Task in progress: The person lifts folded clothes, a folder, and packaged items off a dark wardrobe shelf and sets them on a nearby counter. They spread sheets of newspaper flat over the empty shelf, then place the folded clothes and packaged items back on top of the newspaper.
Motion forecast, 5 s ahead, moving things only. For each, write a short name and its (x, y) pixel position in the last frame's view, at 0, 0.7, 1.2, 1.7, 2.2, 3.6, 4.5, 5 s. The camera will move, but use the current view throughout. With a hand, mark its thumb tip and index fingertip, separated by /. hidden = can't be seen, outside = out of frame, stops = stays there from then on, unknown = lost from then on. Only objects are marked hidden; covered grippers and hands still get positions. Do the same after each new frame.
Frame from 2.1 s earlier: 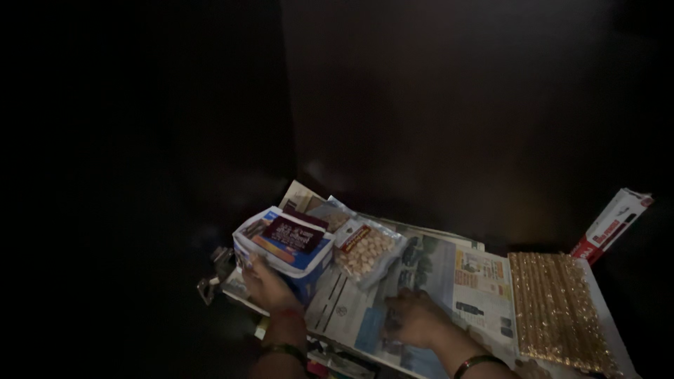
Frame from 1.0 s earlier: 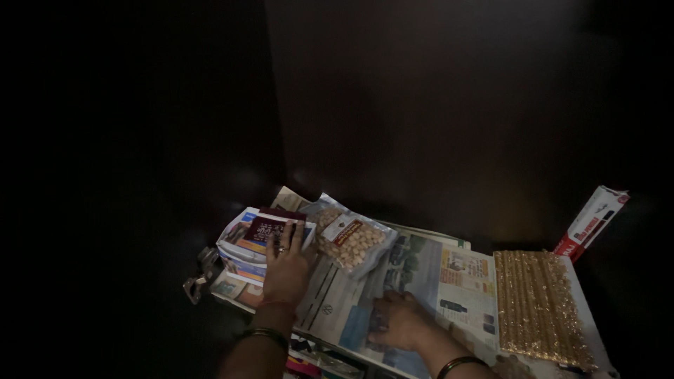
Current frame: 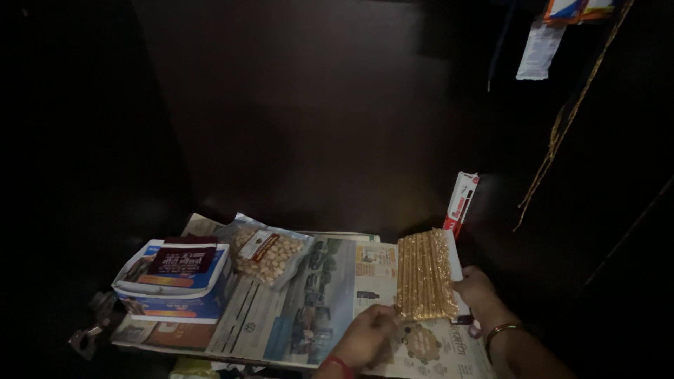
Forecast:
gold lace wound on white card: (428, 275) (240, 239) (171, 250) (178, 252) stops
small tube and packets bunch: hidden (467, 317) (459, 312) (454, 308) (382, 293) (240, 259) stops
left hand: (405, 312)/(406, 305) (254, 268)/(240, 260) (150, 293)/(144, 304) (296, 287)/(302, 287) (351, 293)/(357, 296) (357, 286)/(357, 268) (384, 322)/(369, 288) (395, 327)/(380, 292)
right hand: (444, 278)/(454, 269) (318, 260)/(318, 252) (446, 324)/(443, 277) (468, 320)/(449, 303) (377, 298)/(371, 288) (391, 260)/(400, 245) (410, 299)/(428, 278) (428, 310)/(447, 291)

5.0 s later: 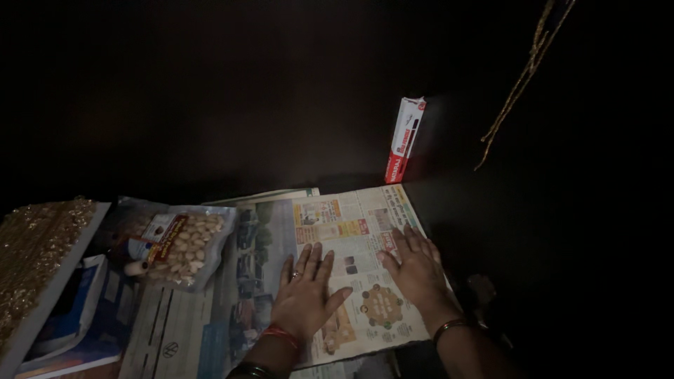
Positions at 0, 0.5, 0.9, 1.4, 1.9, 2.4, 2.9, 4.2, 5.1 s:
left hand: (350, 288)/(328, 251) (349, 288)/(328, 252) (350, 289)/(327, 253) (347, 282)/(327, 247) (340, 280)/(327, 251) (357, 293)/(350, 258) (379, 314)/(358, 270) (365, 295)/(347, 258) (237, 247)/(250, 237)
right hand: (381, 255)/(398, 230) (370, 250)/(388, 221) (371, 253)/(386, 227) (348, 245)/(359, 219) (349, 259)/(356, 233) (367, 272)/(379, 247) (389, 271)/(400, 246) (369, 262)/(382, 237) (282, 217)/(274, 229)

